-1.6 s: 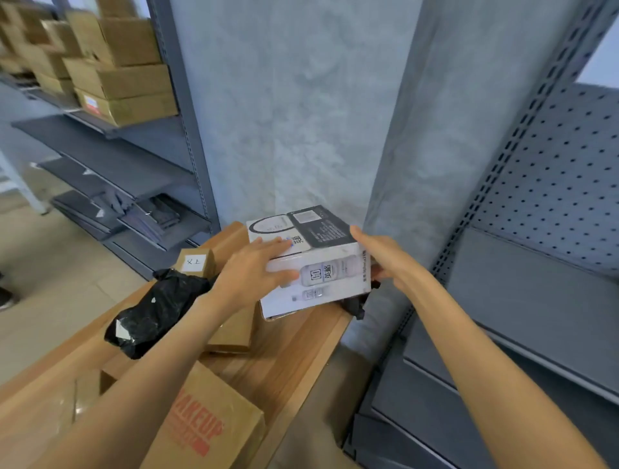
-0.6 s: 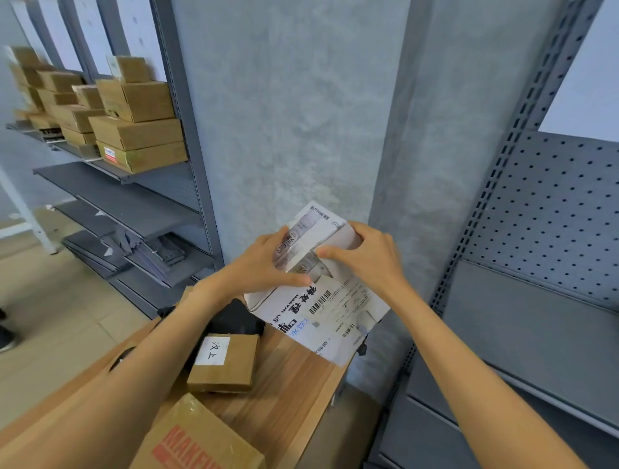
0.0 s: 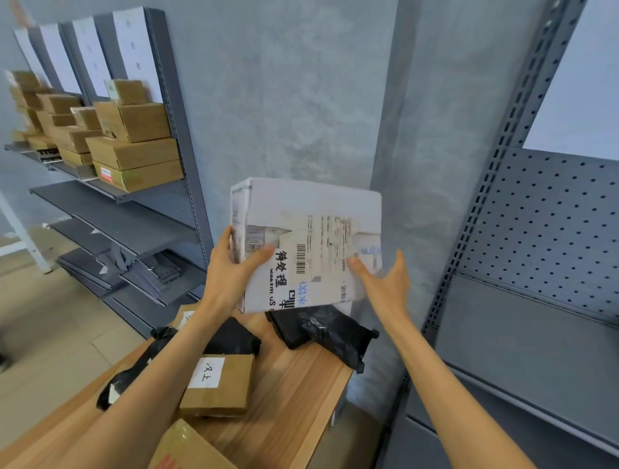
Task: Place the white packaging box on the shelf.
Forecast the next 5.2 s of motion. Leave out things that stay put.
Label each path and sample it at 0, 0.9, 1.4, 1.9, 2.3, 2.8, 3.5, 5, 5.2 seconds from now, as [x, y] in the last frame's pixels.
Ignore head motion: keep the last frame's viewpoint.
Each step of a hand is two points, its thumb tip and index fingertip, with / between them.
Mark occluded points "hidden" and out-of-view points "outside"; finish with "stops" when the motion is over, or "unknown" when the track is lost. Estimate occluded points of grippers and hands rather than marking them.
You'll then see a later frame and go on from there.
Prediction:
white packaging box: [307, 246] [305, 275] [284, 215] [302, 207] [426, 210] hidden hidden hidden hidden
left hand: [274, 249]/[252, 226] [272, 280]/[264, 244] [249, 235]/[248, 225] [272, 234]/[278, 221] [371, 236]/[363, 218] outside unknown
right hand: [350, 258]/[396, 249] [346, 244]/[359, 220] [341, 235]/[341, 224] [372, 226]/[363, 222] [504, 243]/[487, 233] unknown

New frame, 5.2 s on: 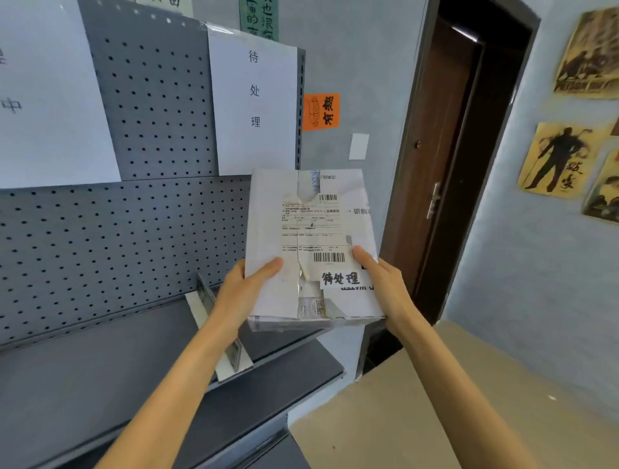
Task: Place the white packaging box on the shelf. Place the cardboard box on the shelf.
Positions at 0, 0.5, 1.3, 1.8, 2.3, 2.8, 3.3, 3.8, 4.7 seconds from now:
white packaging box: [312, 249] [285, 262] [274, 268] [279, 275] [288, 270] [285, 270] hidden hidden hidden
left hand: [280, 258]/[269, 254] [256, 263]/[241, 271] [248, 270]/[237, 278] [248, 277]/[232, 281] [230, 257]/[201, 254] [50, 324]/[10, 296] unknown
right hand: [352, 249]/[344, 259] [308, 252]/[305, 265] [287, 256]/[286, 268] [286, 262]/[283, 276] [273, 245]/[276, 237] [143, 266]/[124, 228] unknown

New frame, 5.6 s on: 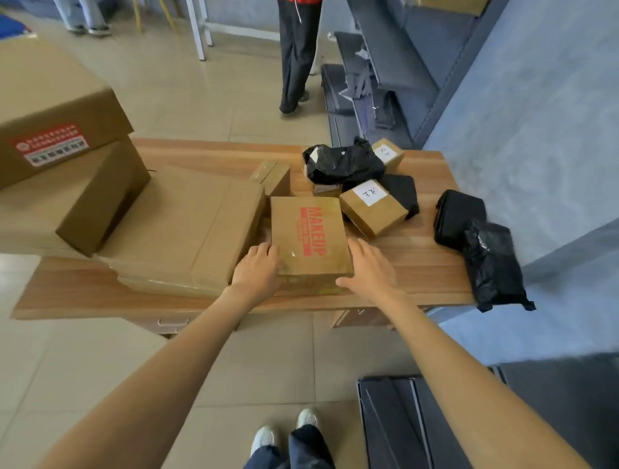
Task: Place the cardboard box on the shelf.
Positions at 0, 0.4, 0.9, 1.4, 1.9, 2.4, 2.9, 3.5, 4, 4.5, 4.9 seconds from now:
cardboard box with red MAKEUP print: [309, 242] [307, 239] [327, 235] [359, 209] [379, 224] [368, 188] [403, 172] [441, 134] [578, 188] hidden hidden
left hand: [286, 279]/[276, 246] [294, 279]/[273, 242] [312, 235]/[298, 209] [336, 191]/[311, 156] [377, 233]/[380, 164] [330, 156]/[324, 162] [348, 150]/[339, 154] [386, 110]/[382, 129] [502, 141]/[493, 146] outside unknown
right hand: [334, 279]/[350, 237] [323, 281]/[346, 233] [349, 243]/[372, 213] [399, 173]/[403, 181] [427, 145]/[416, 166] [453, 176]/[444, 179] [461, 167]/[452, 171] [520, 143]/[504, 142] outside unknown

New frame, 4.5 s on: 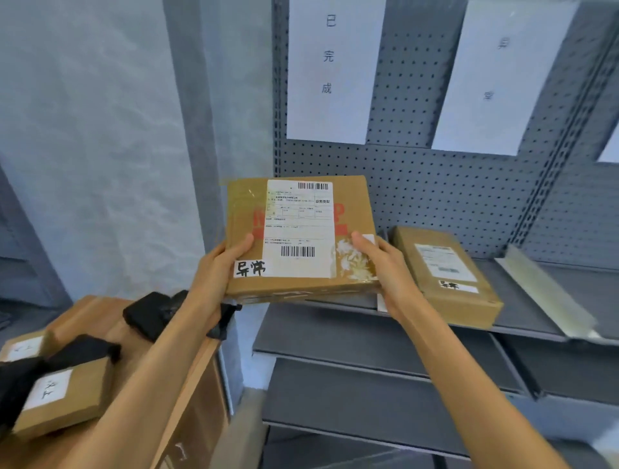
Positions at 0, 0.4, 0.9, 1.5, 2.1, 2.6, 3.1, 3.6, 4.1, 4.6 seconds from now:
cardboard box with red MAKEUP print: [301, 238] [430, 233] [502, 246] [502, 226] [462, 233] [445, 227] [447, 228] [448, 227] [455, 228] [455, 228]
left hand: [253, 240]/[256, 241] [389, 224]/[384, 224] [479, 211]/[465, 217] [460, 178]/[427, 183] [452, 213]/[443, 202] [436, 207]/[424, 203] [435, 209]/[427, 203] [434, 199]/[408, 196] [382, 222]/[369, 199] [210, 306]/[195, 273]
right hand: [348, 237]/[344, 237] [486, 241]/[477, 241] [591, 219]/[559, 210] [560, 206]/[556, 222] [497, 214]/[496, 224] [476, 212]/[476, 219] [478, 214]/[479, 219] [482, 206]/[491, 210] [439, 218]/[440, 189] [304, 266]/[291, 227]

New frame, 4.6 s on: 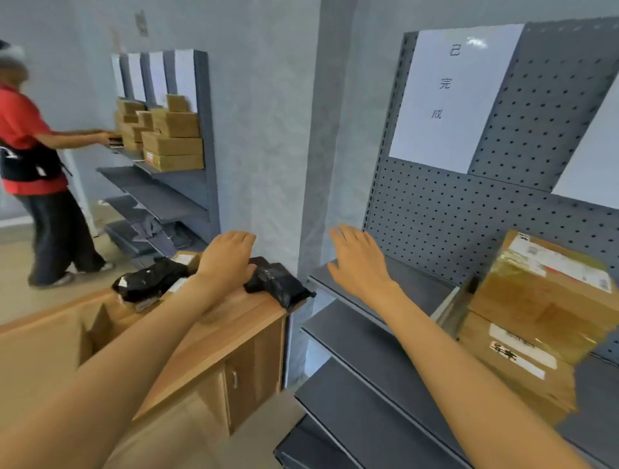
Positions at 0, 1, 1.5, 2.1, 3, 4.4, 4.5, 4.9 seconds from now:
flat square cardboard box with red-bordered sticker: [39, 360] [39, 360] [39, 360] outside [18, 318] [42, 315] [28, 310] outside
left hand: [254, 257]/[255, 233] outside outside outside outside [2, 307]/outside outside outside
right hand: [331, 257]/[333, 223] [84, 336]/[77, 301] [70, 397]/[43, 368] [71, 428]/[49, 385] [53, 313]/[55, 274] [12, 306]/outside [16, 287]/outside [45, 239]/[86, 226]

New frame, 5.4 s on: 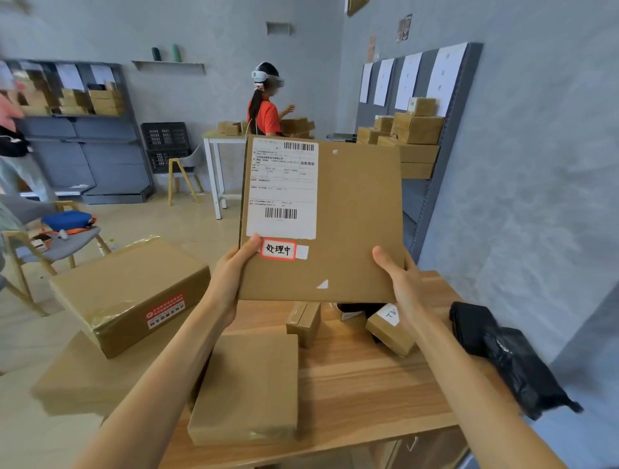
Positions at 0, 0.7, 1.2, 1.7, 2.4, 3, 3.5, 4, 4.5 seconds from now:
flat square cardboard box with red-bordered sticker: [322, 219] [441, 239] outside hidden hidden hidden hidden hidden hidden
left hand: [260, 237]/[273, 242] [345, 251]/[357, 249] outside unknown
right hand: [373, 249]/[377, 241] [532, 308]/[528, 305] unknown

